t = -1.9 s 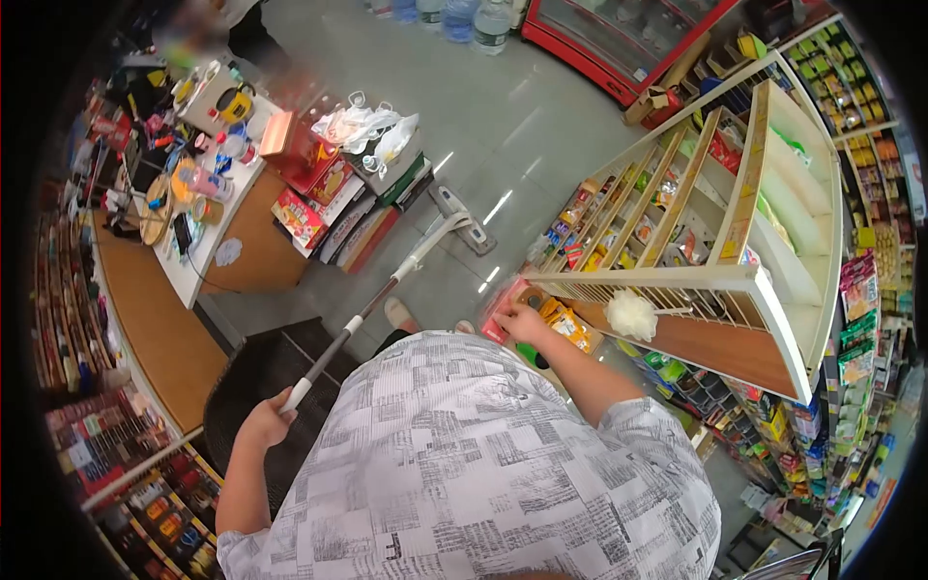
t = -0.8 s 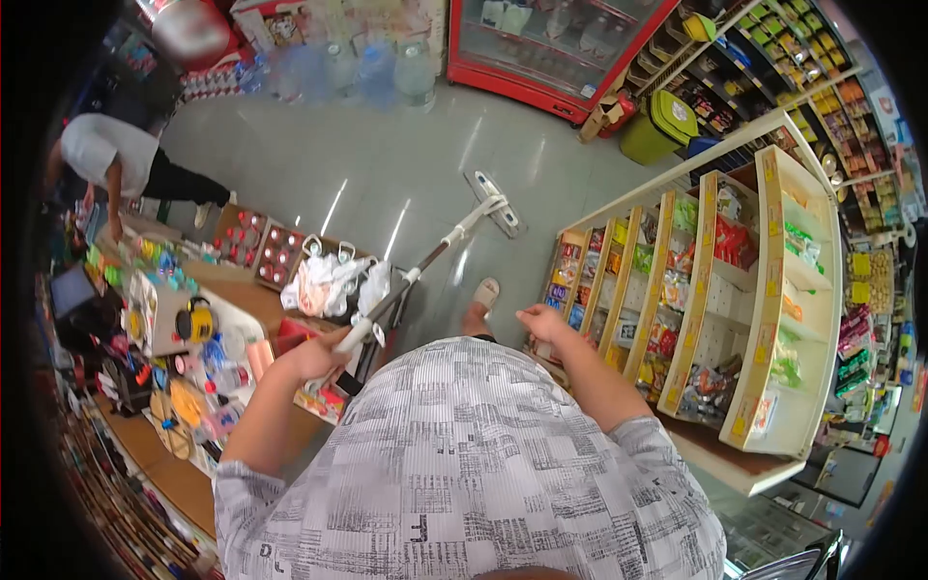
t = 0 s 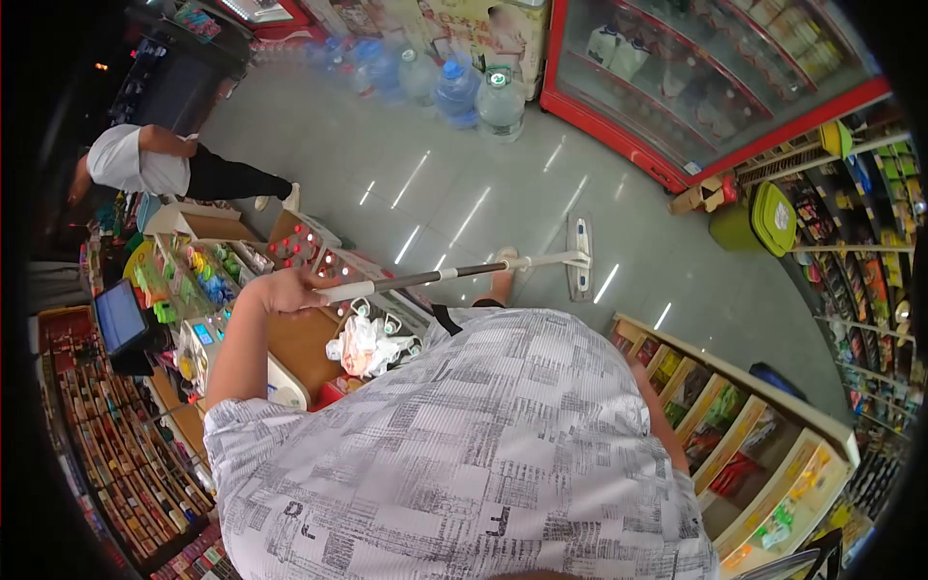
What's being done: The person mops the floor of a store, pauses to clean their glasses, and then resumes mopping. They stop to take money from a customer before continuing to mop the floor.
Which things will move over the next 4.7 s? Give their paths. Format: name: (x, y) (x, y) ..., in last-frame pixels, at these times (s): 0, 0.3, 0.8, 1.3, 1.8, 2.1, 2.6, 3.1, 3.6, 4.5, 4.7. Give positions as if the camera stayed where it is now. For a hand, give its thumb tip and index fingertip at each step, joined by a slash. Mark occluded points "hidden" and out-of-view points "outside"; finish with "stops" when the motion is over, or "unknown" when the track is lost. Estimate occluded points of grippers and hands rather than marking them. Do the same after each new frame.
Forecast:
white and grey flat mop: (490, 267) (463, 188) (528, 200) (618, 204) (673, 194) (708, 205) (785, 244) (829, 307) (833, 310) (817, 292) (798, 265)
left hand: (324, 305)/(340, 289) (346, 201)/(366, 190) (369, 239)/(389, 220) (437, 154)/(450, 149) (533, 93)/(538, 95) (601, 104)/(602, 107) (760, 175)/(752, 178) (805, 300)/(795, 300) (785, 243)/(776, 243) (606, 159)/(597, 156) (582, 156)/(578, 155)
right hand: (612, 364)/(615, 360) (621, 315)/(623, 318) (622, 266)/(626, 269) (639, 304)/(636, 312) (643, 300)/(640, 310) (642, 306)/(636, 316) (719, 307)/(704, 311) (821, 298)/(815, 290) (805, 312)/(805, 325) (792, 307)/(788, 309) (766, 290)/(761, 294)

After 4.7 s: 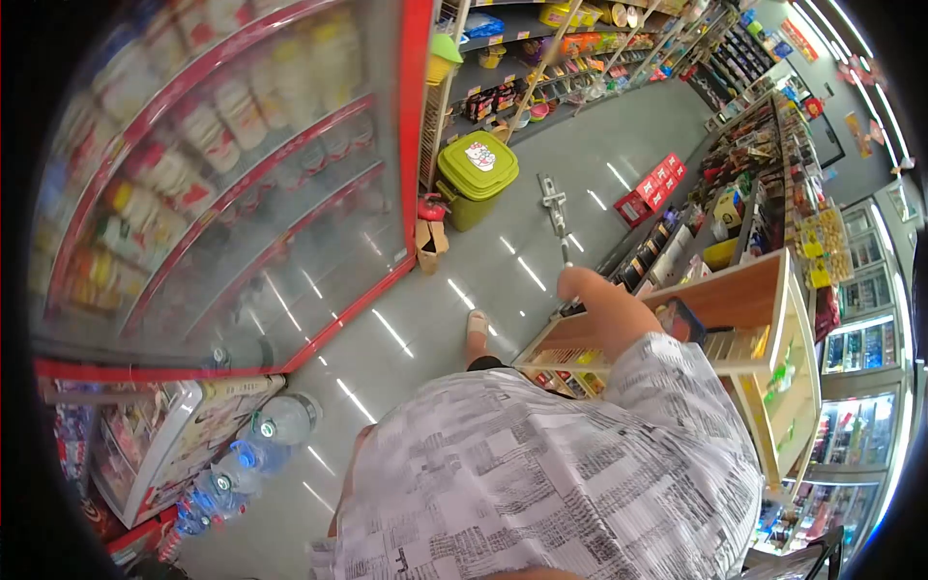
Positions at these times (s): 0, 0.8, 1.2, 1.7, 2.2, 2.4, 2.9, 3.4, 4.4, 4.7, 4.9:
white and grey flat mop: (560, 229) (486, 412) (498, 443) (405, 556) outside outside outside outside outside outside outside
left hand: (384, 439)/(379, 434) (550, 430)/(555, 395) (568, 419)/(559, 417) (479, 509)/(471, 506) (383, 546)/(378, 547) (343, 559)/(347, 563) (359, 577)/(351, 578) outside outside outside/(418, 579) (441, 579)/(442, 565)
right hand: (571, 295)/(571, 295) (643, 505)/(621, 468) (633, 513)/(618, 509) outside outside outside outside outside outside outside outside

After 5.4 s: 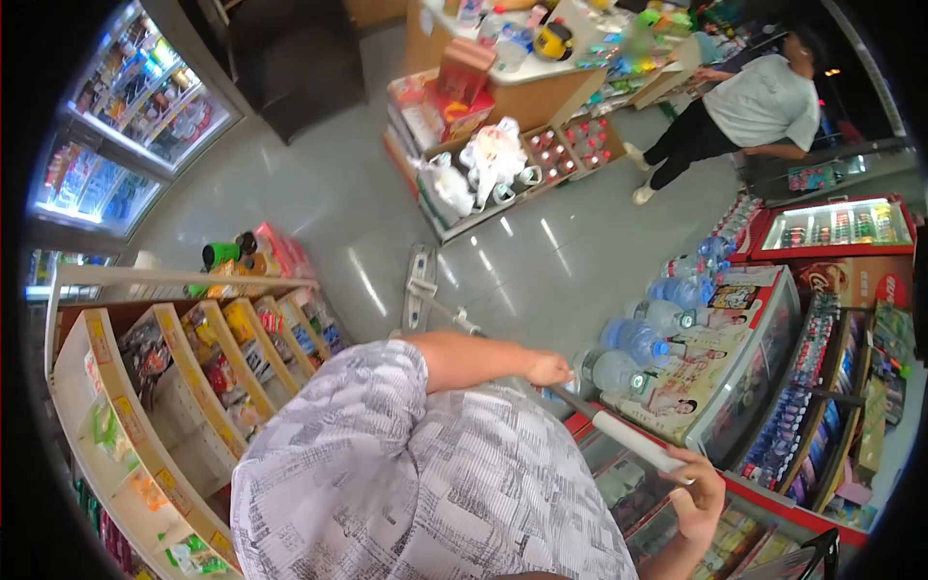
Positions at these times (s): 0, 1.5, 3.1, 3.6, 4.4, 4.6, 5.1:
white and grey flat mop: (467, 326) (608, 349) (613, 326) (492, 329) (394, 206) (360, 150) (304, 66)
folded blue banknote: (570, 383) hidden (646, 387) (594, 381) (309, 247) (290, 186) (267, 154)
left hand: (573, 379)/(558, 387) (612, 335)/(608, 347) (604, 343)/(595, 346) (588, 375)/(581, 376) (312, 255)/(309, 266) (302, 200)/(301, 212) (278, 176)/(277, 188)
right hand: (672, 485)/(673, 473) (763, 434)/(784, 378) (603, 516)/(611, 513) (646, 494)/(654, 485) (518, 291)/(531, 297) (486, 195)/(505, 195) outside

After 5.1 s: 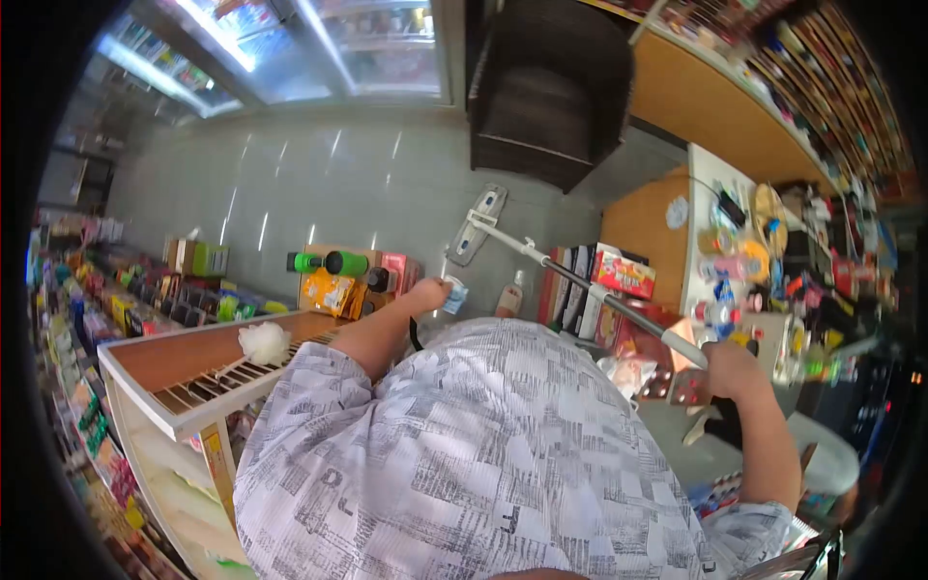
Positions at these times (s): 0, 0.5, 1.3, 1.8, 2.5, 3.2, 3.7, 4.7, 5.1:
white and grey flat mop: (555, 267) (490, 186) (348, 114) (243, 85) (167, 123) (125, 148) (111, 161) (95, 171) (91, 171)
folded blue banknote: (455, 296) (401, 274) (303, 188) (296, 225) (184, 188) (174, 231) (118, 224) (106, 228) (104, 212)
left hand: (449, 284)/(440, 286) (393, 270)/(390, 278) (293, 184)/(295, 197) (285, 225)/(294, 237) (176, 191)/(183, 197) (170, 232)/(175, 237) (115, 225)/(118, 230) (104, 230)/(106, 234) (101, 215)/(104, 218)
right hand: (711, 379)/(710, 364) (669, 244)/(678, 233) (474, 91)/(481, 99) (305, 33)/(314, 38) (191, 81)/(197, 83) (134, 130)/(138, 131) (117, 147)/(122, 146) (99, 159)/(102, 159) (96, 153)/(98, 153)

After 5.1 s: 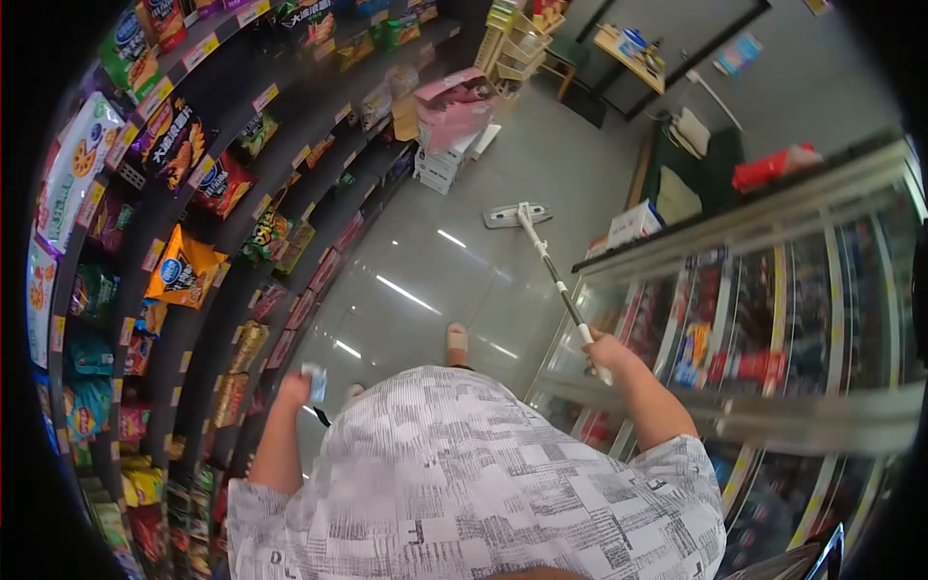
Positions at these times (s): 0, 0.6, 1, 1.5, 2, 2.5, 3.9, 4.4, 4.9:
white and grey flat mop: (550, 265) (564, 186) (540, 272) (470, 384) (447, 249) (422, 230) (332, 425) (314, 543) outside
folded blue banknote: (315, 383) (390, 451) (416, 499) (427, 518) (442, 507) (467, 450) (455, 482) (372, 540) outside
left hand: (308, 372)/(302, 375) (378, 446)/(380, 453) (407, 502)/(409, 506) (419, 523)/(427, 521) (435, 511)/(446, 510) (459, 459)/(468, 459) (451, 492)/(463, 487) (369, 552)/(373, 542) outside
right hand: (582, 349)/(584, 335) (606, 240)/(609, 243) (625, 331)/(627, 329) (642, 401)/(640, 373) (571, 125)/(566, 107) (511, 86)/(505, 72) (353, 304)/(352, 276) (325, 519)/(328, 505) outside

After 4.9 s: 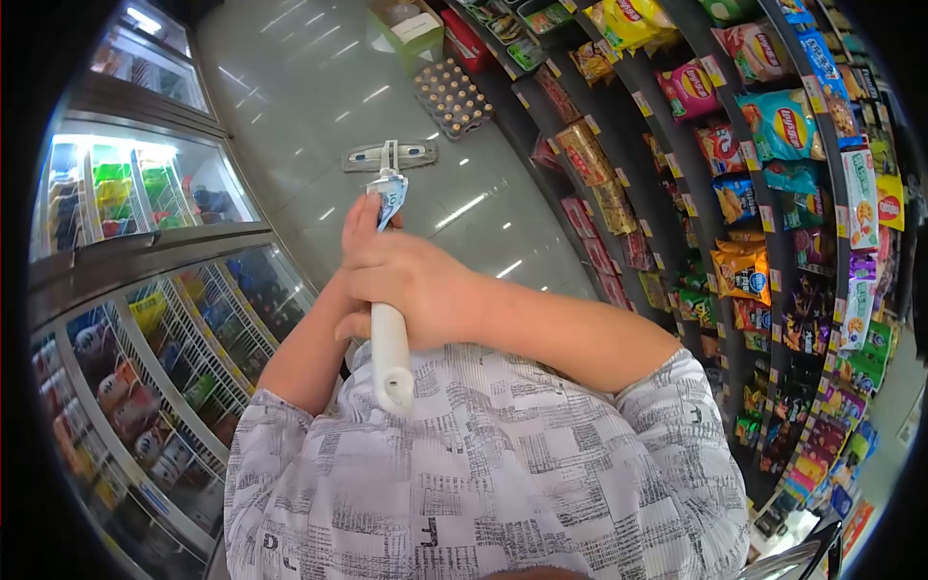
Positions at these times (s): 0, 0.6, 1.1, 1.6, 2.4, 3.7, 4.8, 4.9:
white and grey flat mop: (389, 239) (368, 223) (383, 186) (409, 148) (394, 165) (470, 230) (516, 317) (512, 316)
folded blue banknote: (389, 200) (354, 243) (371, 213) (388, 184) (375, 200) (321, 254) (403, 347) (385, 345)
left hand: (378, 194)/(395, 215) (342, 236)/(352, 264) (360, 193)/(370, 224) (378, 166)/(384, 194) (364, 179)/(373, 199) (307, 242)/(320, 252) (400, 337)/(392, 342) (382, 337)/(376, 343)
right hand: (356, 331)/(366, 298) (274, 381)/(279, 358) (280, 348)/(280, 317) (279, 286)/(264, 293) (252, 297)/(237, 315) (591, 340)/(590, 289) (627, 459)/(629, 451) (619, 446)/(623, 446)

